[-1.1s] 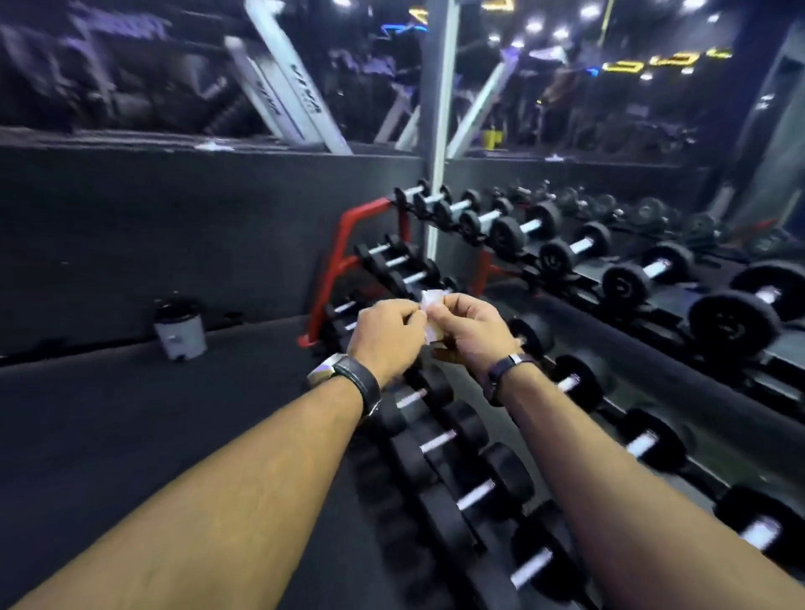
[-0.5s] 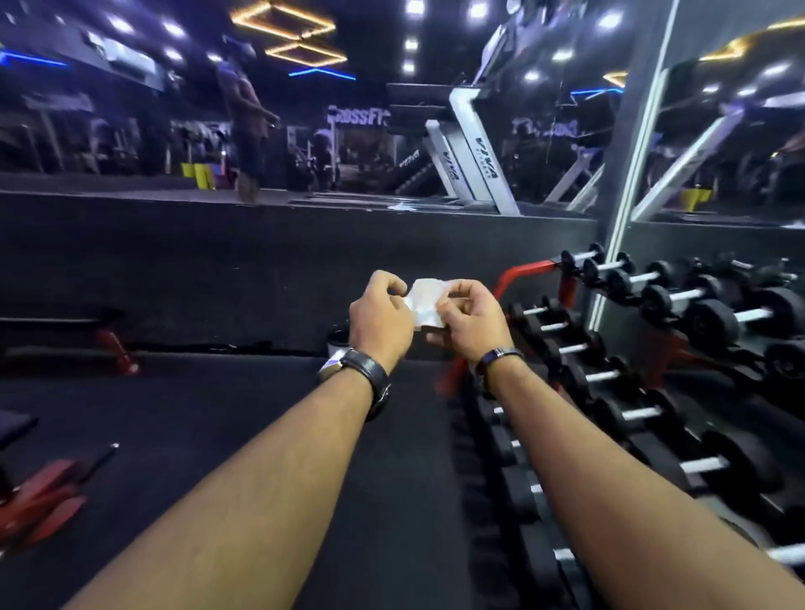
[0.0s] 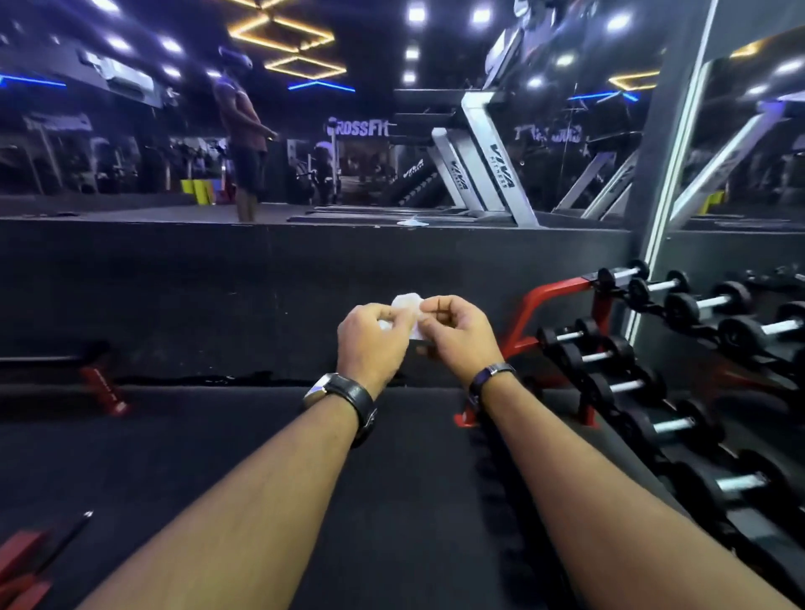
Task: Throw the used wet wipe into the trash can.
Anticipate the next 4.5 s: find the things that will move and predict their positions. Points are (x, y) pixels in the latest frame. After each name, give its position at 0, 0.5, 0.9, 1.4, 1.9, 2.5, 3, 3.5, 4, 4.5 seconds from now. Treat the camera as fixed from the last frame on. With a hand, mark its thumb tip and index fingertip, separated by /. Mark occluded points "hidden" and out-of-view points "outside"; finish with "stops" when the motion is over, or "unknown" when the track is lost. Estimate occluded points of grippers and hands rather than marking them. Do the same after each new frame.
white wet wipe: (406, 314) (405, 267) (391, 255) (373, 242) (372, 248) (360, 272) (359, 284) (360, 289) (356, 298) (354, 327)
left hand: (405, 312)/(405, 327) (382, 274)/(397, 268) (381, 247)/(382, 244) (371, 242)/(373, 240) (366, 250)/(370, 246) (358, 272)/(359, 270) (354, 287)/(358, 282) (356, 286)/(355, 286) (353, 299)/(353, 294) (344, 318)/(342, 325)
right hand: (423, 323)/(420, 313) (421, 266)/(418, 258) (402, 251)/(396, 244) (374, 232)/(380, 230) (377, 247)/(372, 244) (359, 275)/(361, 271) (361, 286)/(358, 283) (360, 288)/(358, 285) (360, 297)/(356, 295) (355, 328)/(355, 325)

